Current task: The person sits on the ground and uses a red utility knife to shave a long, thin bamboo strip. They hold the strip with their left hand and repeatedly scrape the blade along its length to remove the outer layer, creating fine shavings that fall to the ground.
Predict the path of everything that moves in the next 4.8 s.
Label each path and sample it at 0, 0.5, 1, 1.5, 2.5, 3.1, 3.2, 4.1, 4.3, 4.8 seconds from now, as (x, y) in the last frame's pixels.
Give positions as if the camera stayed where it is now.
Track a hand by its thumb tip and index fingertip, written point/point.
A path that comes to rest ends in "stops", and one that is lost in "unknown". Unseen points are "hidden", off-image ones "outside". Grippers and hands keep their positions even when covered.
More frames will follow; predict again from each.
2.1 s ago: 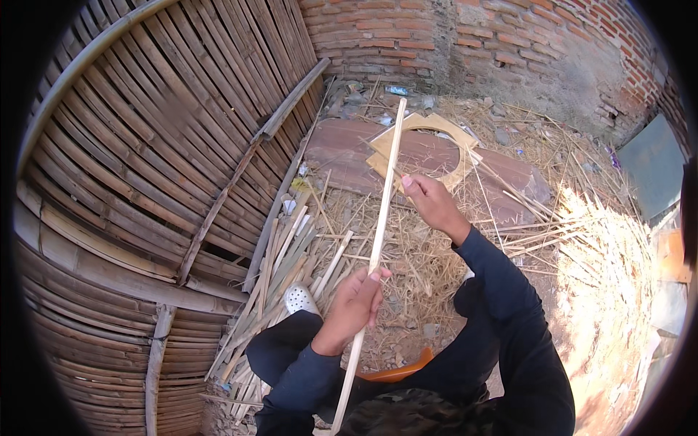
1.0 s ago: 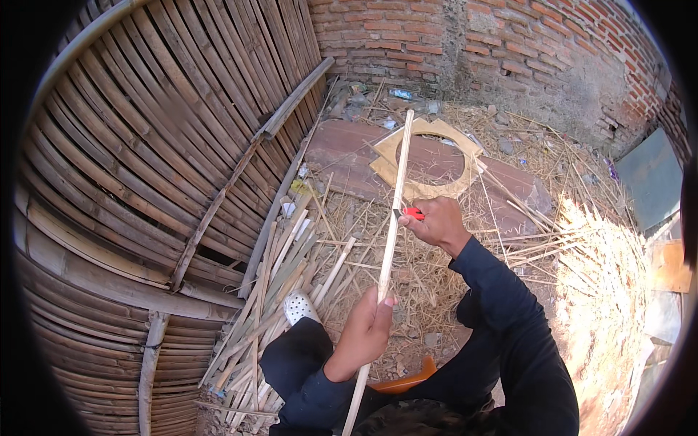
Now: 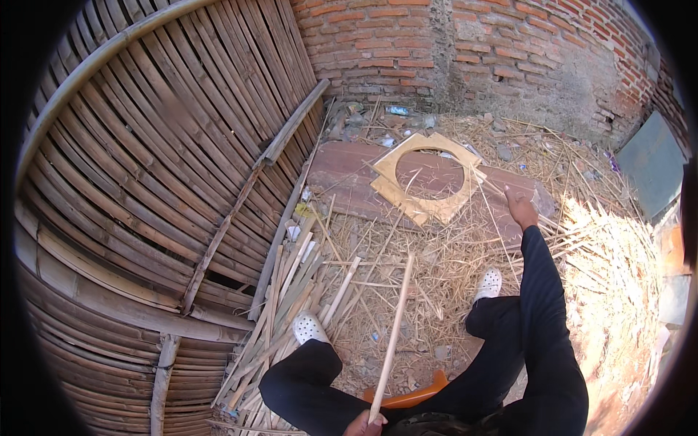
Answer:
long thin bamboo strip: (390, 354) (410, 277) (370, 247) (353, 254) (476, 334) (454, 432) (459, 432) (492, 383) (511, 387) (489, 405)
red utility knife: (423, 221) (433, 267) (390, 210) (380, 210) (511, 198) (530, 281) (531, 290) (502, 324) (523, 263) (513, 229)
left hand: (374, 410)/(379, 415) (417, 294)/(422, 297) (378, 269)/(379, 273) (366, 289)/(358, 291) (466, 381)/(461, 377) outside outside (498, 435)/(487, 433) outside outside
right hand: (507, 186)/(515, 195) (418, 283)/(438, 270) (375, 221)/(401, 221) (365, 216)/(387, 212) (500, 198)/(512, 198) (518, 293)/(522, 283) (518, 311)/(521, 296) (493, 348)/(500, 318) (517, 275)/(523, 262) (513, 246)/(517, 240)

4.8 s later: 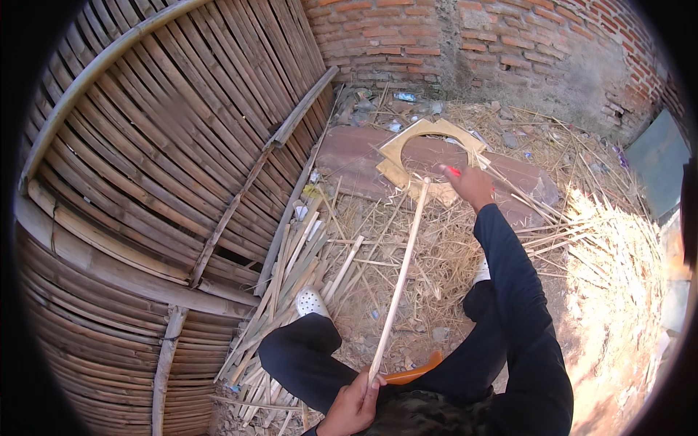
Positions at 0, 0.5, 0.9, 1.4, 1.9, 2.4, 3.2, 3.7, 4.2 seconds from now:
long thin bamboo strip: (395, 305) (417, 224) (434, 222) (407, 217) (450, 221) (411, 234) (414, 262) (404, 262) (444, 245)
red utility knife: (454, 171) (467, 140) (463, 135) (481, 99) (485, 123) (480, 125) (449, 156) (465, 144) (470, 156)
left hand: (380, 396)/(383, 394) (409, 308)/(418, 313) (424, 304)/(428, 313) (387, 312)/(400, 324) (442, 305)/(450, 318) (402, 337)/(413, 346) (403, 366)/(411, 372) (384, 353)/(396, 364) (434, 295)/(440, 292)
right hand: (450, 183)/(464, 185) (453, 135)/(466, 150) (451, 137)/(468, 140) (479, 103)/(489, 125) (483, 114)/(462, 122) (465, 115)/(463, 133) (435, 167)/(455, 160) (455, 142)/(461, 159) (457, 147)/(454, 168)

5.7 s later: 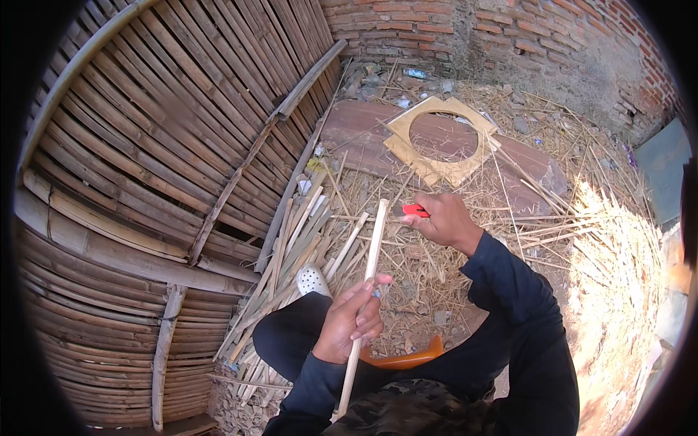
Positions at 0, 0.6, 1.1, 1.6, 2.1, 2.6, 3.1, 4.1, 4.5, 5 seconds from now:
long thin bamboo strip: (364, 305) (446, 361) (483, 362) (494, 369) (452, 370) (438, 381) (433, 352) (399, 313) (440, 290) (451, 331)
red utility knife: (416, 210) (474, 237) (518, 209) (512, 250) (521, 214) (468, 266) (474, 253) (464, 229) (460, 222) (446, 233)
left hand: (369, 285)/(390, 279) (457, 336)/(468, 329) (488, 339)/(503, 329) (504, 351)/(513, 339) (455, 358)/(470, 344) (452, 371)/(459, 352) (439, 350)/(448, 330) (407, 309)/(414, 295) (442, 288)/(450, 278) (444, 337)/(460, 330)
right hand: (403, 215)/(423, 208) (462, 256)/(483, 230) (515, 215)/(519, 212) (508, 257)/(523, 237) (511, 214)/(515, 224) (458, 272)/(480, 251) (461, 265)/(476, 254) (478, 152)/(481, 174) (449, 233)/(465, 222) (491, 146)/(495, 169)

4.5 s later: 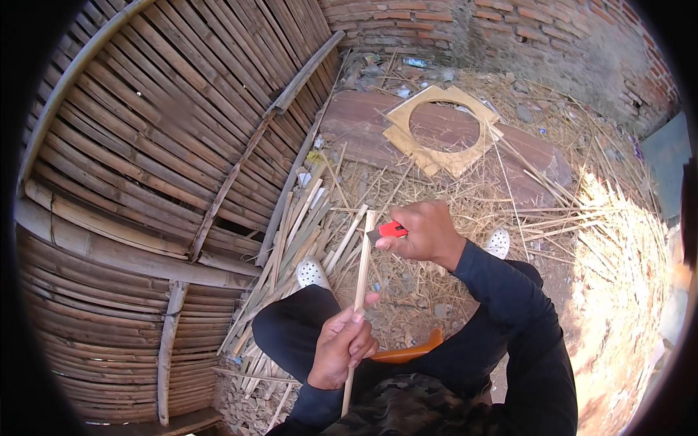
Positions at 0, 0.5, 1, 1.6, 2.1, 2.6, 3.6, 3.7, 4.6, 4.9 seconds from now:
long thin bamboo strip: (358, 312) (370, 359) (319, 338) (309, 370) (336, 316) (396, 344) (360, 301) (354, 313) (381, 283) (453, 359)
red utility knife: (393, 230) (373, 244) (353, 257) (455, 169) (371, 237) (382, 224) (403, 200) (398, 206) (420, 180) (444, 182)
left hand: (357, 311)/(375, 297) (359, 364)/(383, 358) (316, 334)/(341, 327) (312, 372)/(335, 371) (333, 315)/(353, 305) (366, 348)/(389, 344) (359, 287)/(382, 287) (352, 296)/(376, 295) (378, 281)/(404, 282) (429, 372)/(449, 369)
right hand: (374, 245)/(403, 230) (445, 134)/(458, 162) (333, 273)/(368, 259) (437, 157)/(449, 182) (354, 249)/(383, 241) (441, 113)/(453, 138) (384, 219)/(416, 199) (381, 223)/(414, 203) (403, 197)/(434, 183) (501, 121)/(510, 151)

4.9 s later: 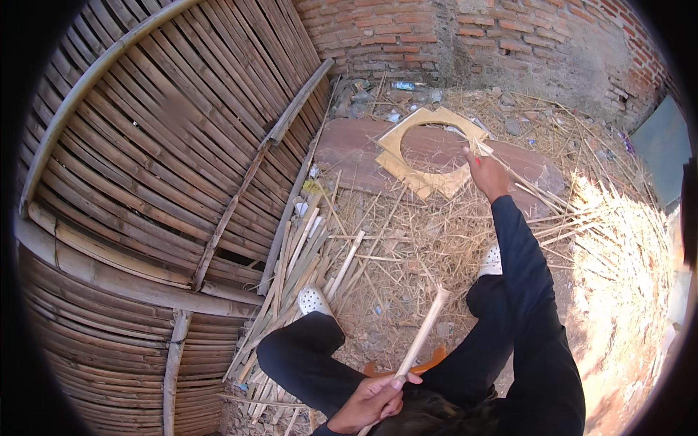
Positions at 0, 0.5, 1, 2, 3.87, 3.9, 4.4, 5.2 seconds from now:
long thin bamboo strip: (409, 360) (389, 336) (443, 287) (284, 209) (302, 293) (303, 297) (307, 358) (297, 333)
red utility knife: (397, 218) (433, 222) (484, 178) (308, 194) (333, 269) (336, 269) (346, 277) (401, 229)
left hand: (388, 369)/(408, 368) (389, 328)/(410, 323) (420, 353)/(432, 350) (285, 216)/(287, 231) (303, 338)/(302, 360) (304, 344)/(303, 366) (302, 422)/outside (300, 389)/(309, 404)
right hand: (458, 153)/(471, 177) (411, 216)/(417, 235) (475, 158)/(473, 175) (292, 207)/(317, 201) (317, 287)/(350, 269) (318, 282)/(352, 266) (324, 302)/(362, 278) (380, 235)/(406, 239)

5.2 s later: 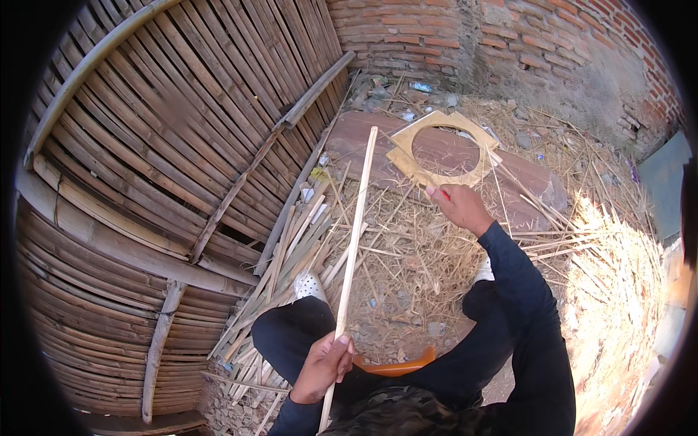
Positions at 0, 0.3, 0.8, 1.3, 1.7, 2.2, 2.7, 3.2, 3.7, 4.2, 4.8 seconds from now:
long thin bamboo strip: (349, 275) (376, 247) (353, 236) (380, 267) (417, 305) (383, 253) (369, 259) (346, 279) (355, 278) (362, 287) (332, 281)
red utility knife: (444, 193) (392, 261) (377, 212) (418, 179) (413, 215) (405, 264) (397, 214) (370, 254) (379, 250) (407, 183) (371, 255)
left hand: (344, 335)/(350, 352) (371, 292)/(378, 309) (350, 281)/(355, 298) (368, 330)/(371, 347) (386, 379)/(384, 393) (376, 293)/(388, 308) (364, 306)/(371, 321) (341, 323)/(350, 338) (350, 331)/(357, 345) (341, 356)/(347, 369) (329, 324)/(340, 329)
right hand: (429, 193)/(445, 204) (381, 271)/(403, 252) (360, 232)/(390, 222) (403, 183)/(425, 188) (474, 159)/(483, 170) (396, 272)/(417, 256) (377, 239)/(404, 230) (357, 264)/(384, 251) (368, 250)/(395, 243) (399, 180)/(418, 184) (361, 266)/(387, 255)

